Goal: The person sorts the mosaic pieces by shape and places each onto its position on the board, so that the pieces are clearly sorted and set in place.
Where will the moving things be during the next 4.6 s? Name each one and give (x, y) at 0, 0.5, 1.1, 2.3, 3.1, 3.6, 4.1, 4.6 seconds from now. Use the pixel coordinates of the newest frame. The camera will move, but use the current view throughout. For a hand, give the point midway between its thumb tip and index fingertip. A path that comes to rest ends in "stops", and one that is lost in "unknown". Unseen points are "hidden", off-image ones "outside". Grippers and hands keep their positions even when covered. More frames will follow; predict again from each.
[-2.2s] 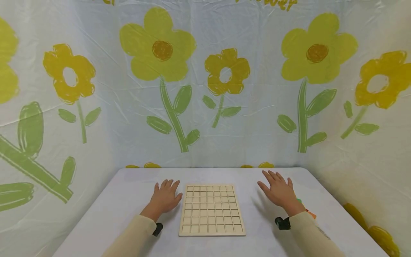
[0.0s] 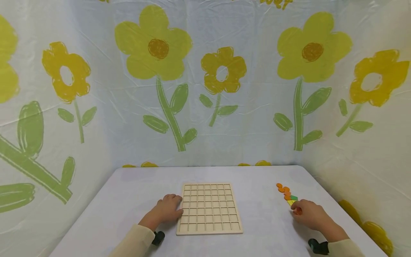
orange round mosaic piece: hidden (298, 217) hidden (257, 199) (241, 195) (234, 194) (231, 196) (229, 197)

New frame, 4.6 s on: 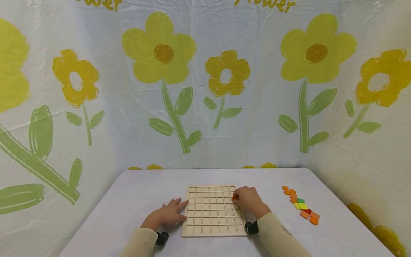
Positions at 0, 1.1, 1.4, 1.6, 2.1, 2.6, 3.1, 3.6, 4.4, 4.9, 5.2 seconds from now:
right hand: (234, 202) (235, 202) (240, 203) (245, 204) (257, 204) (272, 203) (286, 201) (294, 201) (296, 205) (293, 205) (289, 204)

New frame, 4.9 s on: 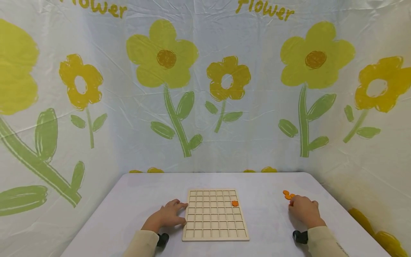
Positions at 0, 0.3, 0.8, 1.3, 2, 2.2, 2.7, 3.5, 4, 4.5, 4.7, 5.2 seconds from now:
orange round mosaic piece: (291, 203) (288, 203) (274, 200) (259, 198) (240, 199) (236, 200) (232, 201) (227, 202) stops
right hand: (293, 209) (290, 208) (276, 203) (259, 202) (240, 203) (236, 203) (231, 204) (227, 204) (227, 206) (229, 204) (232, 204) (247, 202)

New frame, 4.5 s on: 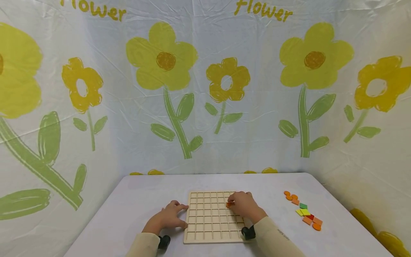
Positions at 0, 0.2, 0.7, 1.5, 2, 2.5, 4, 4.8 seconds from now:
orange round mosaic piece: (289, 197) (289, 197) (289, 197) hidden hidden hidden (285, 199) (280, 201)
right hand: (230, 206) (233, 205) (248, 204) (267, 202) (273, 199) (281, 199) (287, 204) (281, 203)

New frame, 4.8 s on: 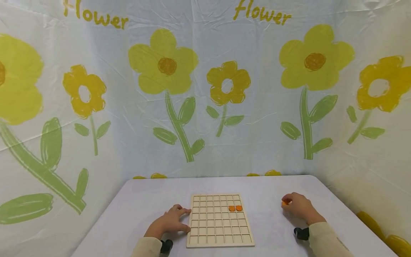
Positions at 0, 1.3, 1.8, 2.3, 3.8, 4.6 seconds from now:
orange round mosaic piece: (284, 203) (266, 203) (257, 204) (247, 204) (226, 205) (224, 208)
right hand: (285, 206) (265, 205) (257, 206) (247, 207) (226, 208) (223, 211)

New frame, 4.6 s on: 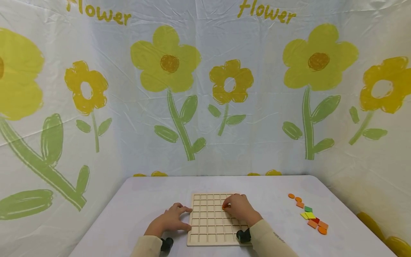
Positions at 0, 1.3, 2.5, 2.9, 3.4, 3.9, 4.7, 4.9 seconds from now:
right hand: (224, 210) (241, 206) (275, 200) (283, 198) (290, 199) (295, 200) (296, 204) (298, 204)

